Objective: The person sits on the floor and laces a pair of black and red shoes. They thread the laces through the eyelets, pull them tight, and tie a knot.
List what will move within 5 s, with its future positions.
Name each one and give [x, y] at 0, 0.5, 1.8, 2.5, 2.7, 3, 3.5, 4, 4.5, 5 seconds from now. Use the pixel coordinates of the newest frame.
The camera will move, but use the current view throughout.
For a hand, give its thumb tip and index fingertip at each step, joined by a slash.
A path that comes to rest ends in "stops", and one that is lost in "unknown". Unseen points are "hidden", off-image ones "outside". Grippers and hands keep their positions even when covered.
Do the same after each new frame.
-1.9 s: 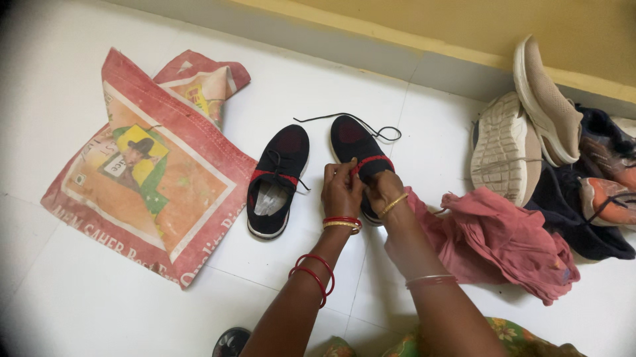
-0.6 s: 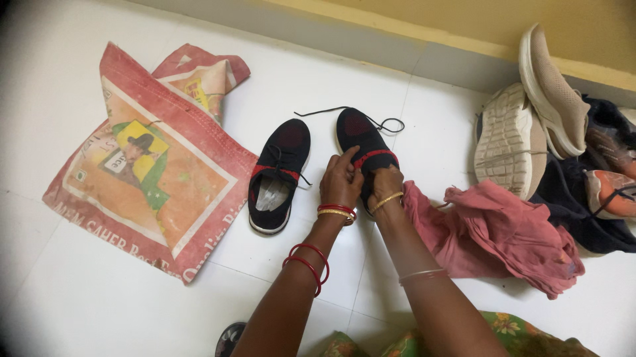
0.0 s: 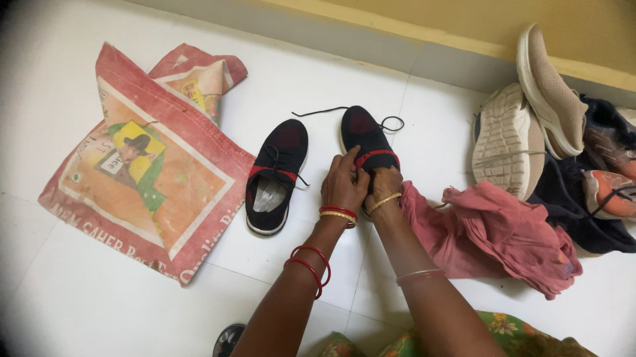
black and red shoe: [370, 154] [371, 153] [377, 153] [350, 153] [353, 157] [359, 137] [360, 162] [347, 168] [354, 164] [350, 174]
black shoelace: [382, 125] [384, 125] [385, 123] [359, 126] [353, 120] [310, 118] [370, 120] [353, 116] [405, 117] [341, 120]
left hand: [362, 172]/[358, 146] [356, 170]/[360, 139] [365, 144]/[365, 140] [242, 44]/[254, 38] [171, 49]/[172, 38] [166, 64]/[164, 45] [349, 138]/[332, 141] [341, 146]/[331, 139] [351, 148]/[349, 138] [353, 118]/[358, 122]
right hand: [374, 163]/[373, 157] [373, 160]/[373, 153] [368, 166]/[374, 166] [360, 175]/[365, 173] [358, 183]/[370, 166] [357, 164]/[369, 153] [379, 151]/[378, 147] [376, 150]/[377, 143] [433, 88]/[433, 92] [362, 125]/[362, 120]

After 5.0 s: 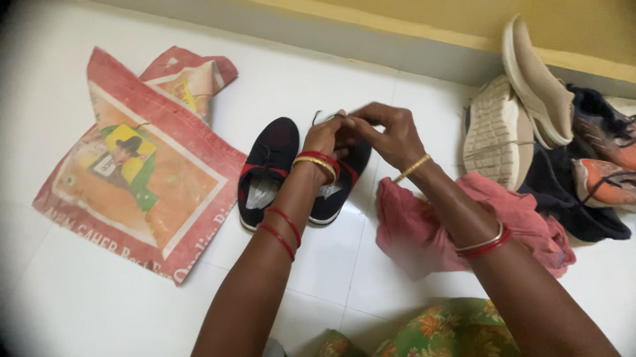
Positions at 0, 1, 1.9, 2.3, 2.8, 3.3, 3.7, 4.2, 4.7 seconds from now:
black and red shoe: [344, 172] [348, 161] [347, 154] [343, 153] [342, 152] [344, 156] [338, 158] stops
black shoelace: [333, 119] [399, 124] [379, 134] [381, 149] [384, 152] [385, 146] [379, 117] [372, 140] [381, 141]
left hand: [345, 117]/[350, 121] [348, 149]/[331, 175] [335, 147]/[334, 157] [341, 157]/[340, 155] [334, 149]/[334, 157] [337, 148]/[322, 153] [330, 120]/[334, 121] [324, 122]/[323, 128] [326, 142]/[327, 161]
right hand: [352, 123]/[352, 118] [415, 87]/[424, 91] [383, 114]/[382, 108] [369, 140]/[362, 137] [377, 135]/[378, 135] [365, 124]/[362, 121] [403, 111]/[399, 111] [389, 139]/[388, 129] [339, 153]/[342, 156]

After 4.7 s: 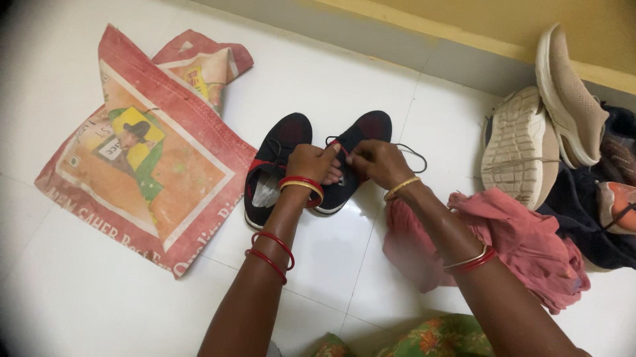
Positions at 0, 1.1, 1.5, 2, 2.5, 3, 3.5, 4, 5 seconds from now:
black shoelace: [397, 148] [360, 135] [359, 134] [355, 133] [355, 134] [359, 136] [359, 137] [359, 136] [365, 155]
left hand: [338, 145]/[338, 165] [332, 162]/[332, 162] [344, 151]/[350, 151] [344, 170]/[350, 148] [347, 168]/[345, 152] [353, 166]/[353, 152] [348, 157]/[356, 161] [349, 137]/[344, 140] [347, 137]/[354, 129]
right hand: [351, 158]/[355, 160] [366, 130]/[366, 127] [364, 130]/[364, 128] [366, 126]/[365, 125] [365, 131]/[365, 133] [369, 137]/[367, 134] [366, 138]/[365, 137] [366, 132]/[363, 125] [373, 151]/[365, 151]

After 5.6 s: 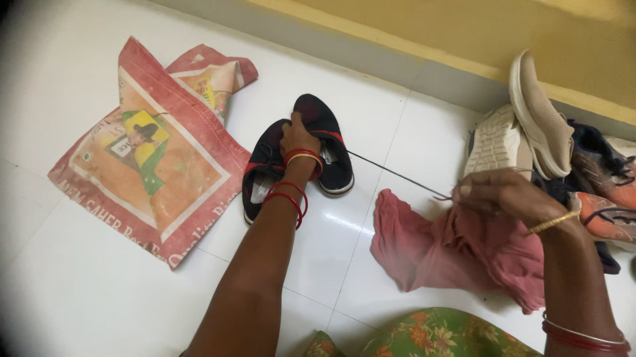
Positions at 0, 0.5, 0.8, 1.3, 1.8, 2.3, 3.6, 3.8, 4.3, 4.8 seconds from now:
black and red shoe: [324, 141] [347, 153] [353, 152] [352, 149] [346, 148] [349, 151] stops
black shoelace: [396, 174] [387, 167] [370, 169] [366, 161] [364, 164] [394, 185] [360, 196] stops
left hand: [310, 135]/[298, 113] [355, 165]/[319, 143] [361, 159]/[356, 125] [358, 154]/[351, 146] [355, 165]/[355, 156] [334, 147]/[324, 131] [348, 165]/[344, 139] stops
right hand: [467, 185]/[457, 196] [394, 159]/[389, 154] [370, 163]/[368, 160] [366, 161]/[366, 158] [368, 160]/[367, 157] [361, 160]/[364, 159] [366, 167]/[361, 165] stops

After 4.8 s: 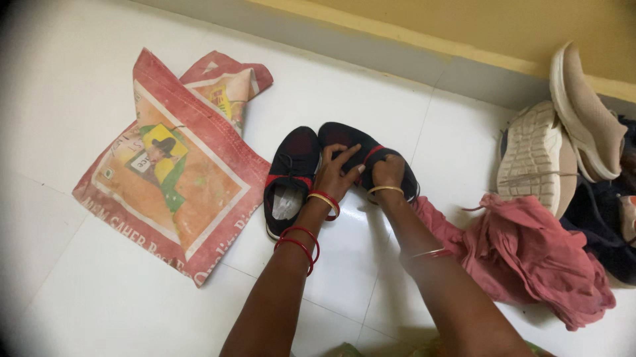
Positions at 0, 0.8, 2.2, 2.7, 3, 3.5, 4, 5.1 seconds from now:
black and red shoe: [367, 157] [367, 157] [365, 158] [366, 157] [366, 159] [369, 156] [379, 176] [367, 171]
black shoelace: [374, 197] [411, 196] [411, 193] [351, 151] [351, 152] [355, 121] [371, 130] [427, 168]
left hand: [363, 168]/[359, 145] [364, 166]/[362, 142] [357, 155]/[352, 141] [353, 148]/[354, 145] [356, 152]/[356, 147] [347, 108]/[348, 106] [380, 79]/[376, 76] [344, 160]/[350, 171]
right hand: [381, 166]/[376, 166] [383, 162]/[374, 160] [378, 167]/[370, 165] [379, 165]/[370, 163] [382, 165]/[376, 166] [381, 168]/[382, 167] [383, 84]/[375, 86] [425, 128]/[417, 122]

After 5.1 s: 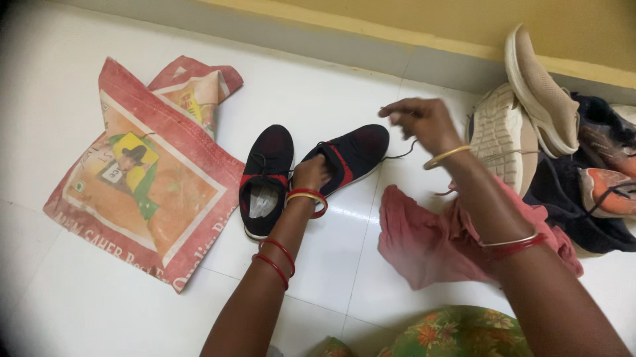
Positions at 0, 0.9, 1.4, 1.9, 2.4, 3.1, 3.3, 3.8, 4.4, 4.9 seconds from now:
black shoelace: [397, 153] [368, 142] [351, 144] [339, 145] [350, 137] [350, 138] [348, 138] [345, 140] [345, 138] [333, 141]
left hand: [323, 154]/[329, 164] [349, 161]/[345, 154] [341, 152]/[342, 149] [345, 161]/[346, 157] [347, 160]/[347, 154] [345, 155]/[345, 154] [346, 155]/[342, 152] [328, 158]/[333, 155] [334, 159]/[337, 152] [309, 142]/[308, 144]
right hand: [392, 116]/[385, 110] [372, 138]/[369, 134] [359, 144]/[358, 141] [344, 145]/[343, 141] [371, 133]/[370, 132] [356, 145]/[356, 142] [353, 143]/[354, 140] [354, 142]/[346, 137] [376, 150]/[368, 142] [380, 149]/[366, 144]

